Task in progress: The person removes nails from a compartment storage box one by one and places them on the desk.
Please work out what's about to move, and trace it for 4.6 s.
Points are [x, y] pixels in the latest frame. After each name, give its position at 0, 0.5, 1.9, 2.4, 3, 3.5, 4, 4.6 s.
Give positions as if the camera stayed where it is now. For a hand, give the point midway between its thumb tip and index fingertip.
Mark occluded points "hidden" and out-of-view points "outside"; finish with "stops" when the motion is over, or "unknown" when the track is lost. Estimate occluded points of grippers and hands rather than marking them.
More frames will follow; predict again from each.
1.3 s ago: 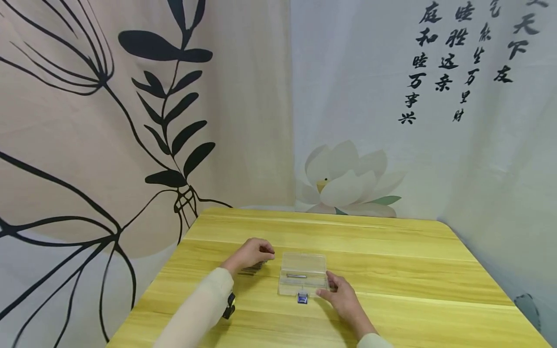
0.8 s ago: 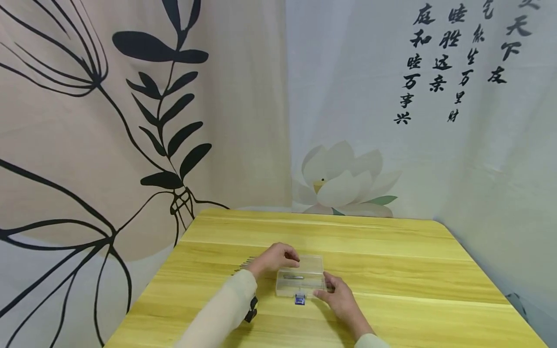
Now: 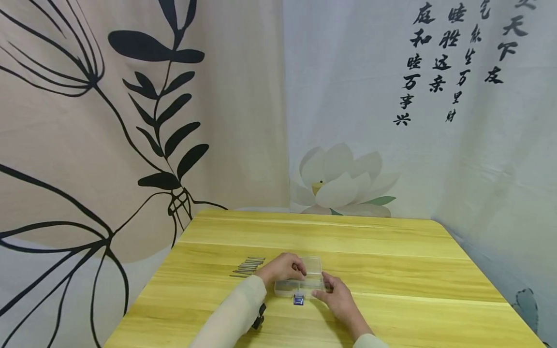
silver metal nail: hidden hidden hidden hidden hidden hidden [317, 282] [300, 268]
left hand: [300, 277] [309, 289] [308, 291] [310, 291] [312, 290] [312, 288] [304, 280] [289, 268]
right hand: [311, 282] [320, 293] stops

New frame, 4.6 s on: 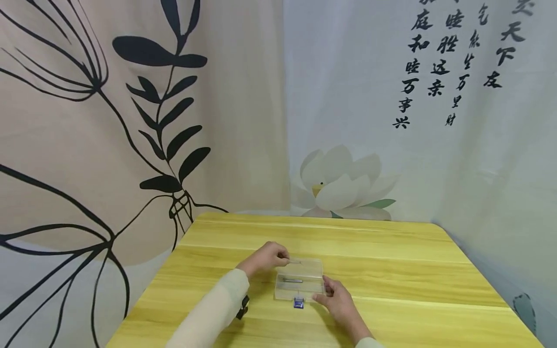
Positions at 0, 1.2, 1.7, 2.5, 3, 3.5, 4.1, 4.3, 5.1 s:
silver metal nail: [294, 262] [243, 278] [239, 283] [235, 280] stops
left hand: [284, 262] [233, 277] [230, 281] [234, 272] [250, 260] [275, 263] [286, 275] [286, 277] [286, 281]

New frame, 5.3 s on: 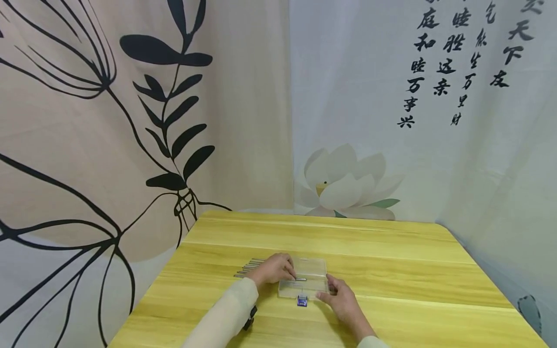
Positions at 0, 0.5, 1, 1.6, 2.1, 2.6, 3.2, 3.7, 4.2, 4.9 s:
silver metal nail: hidden hidden hidden hidden hidden hidden [298, 280] [297, 270] [292, 257] [262, 256]
left hand: [290, 279] [291, 279] [290, 279] [291, 280] [291, 280] [292, 280] [292, 279] [290, 270] [281, 257] [253, 256]

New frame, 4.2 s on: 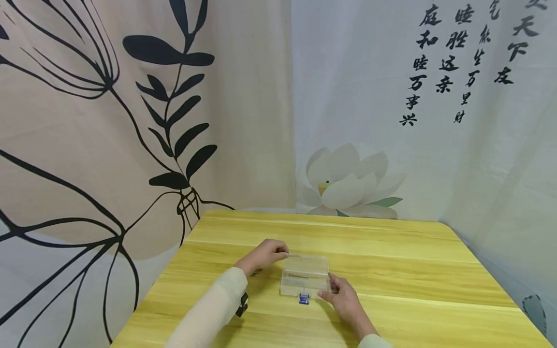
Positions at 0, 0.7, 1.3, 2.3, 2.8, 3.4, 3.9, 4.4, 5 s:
silver metal nail: [293, 255] [264, 255] [250, 265] [246, 277] [245, 277] [239, 276] stops
left hand: [283, 256] [255, 254] [239, 265] [236, 275] [236, 272] [243, 263] [269, 255] [289, 265] [291, 274]

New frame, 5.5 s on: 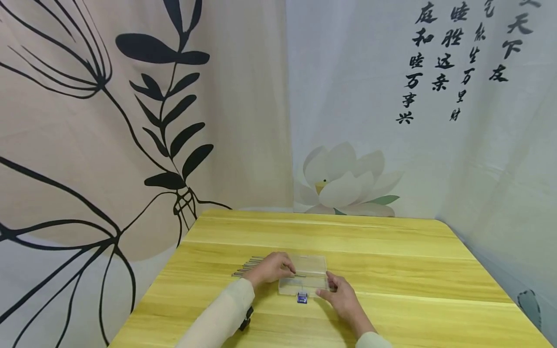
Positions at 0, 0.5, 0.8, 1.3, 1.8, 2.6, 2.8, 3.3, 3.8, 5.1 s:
silver metal nail: [298, 276] [298, 276] [298, 276] [298, 276] [297, 277] [298, 277] [301, 273] [285, 256] [265, 252] [243, 276]
left hand: [289, 275] [290, 276] [290, 276] [291, 277] [291, 277] [291, 277] [293, 273] [277, 257] [257, 252] [233, 276]

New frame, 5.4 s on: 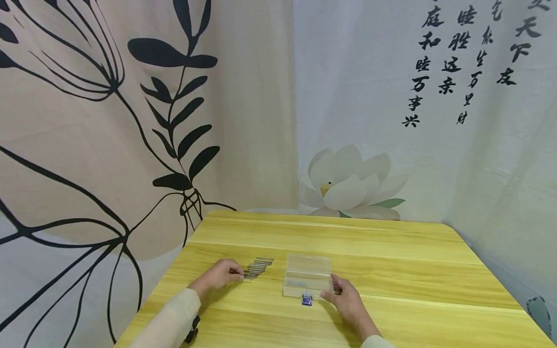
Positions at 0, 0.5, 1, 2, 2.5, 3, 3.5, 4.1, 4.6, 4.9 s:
left hand: [238, 278] [238, 275] [243, 267] [283, 262] [291, 271] [294, 276] stops

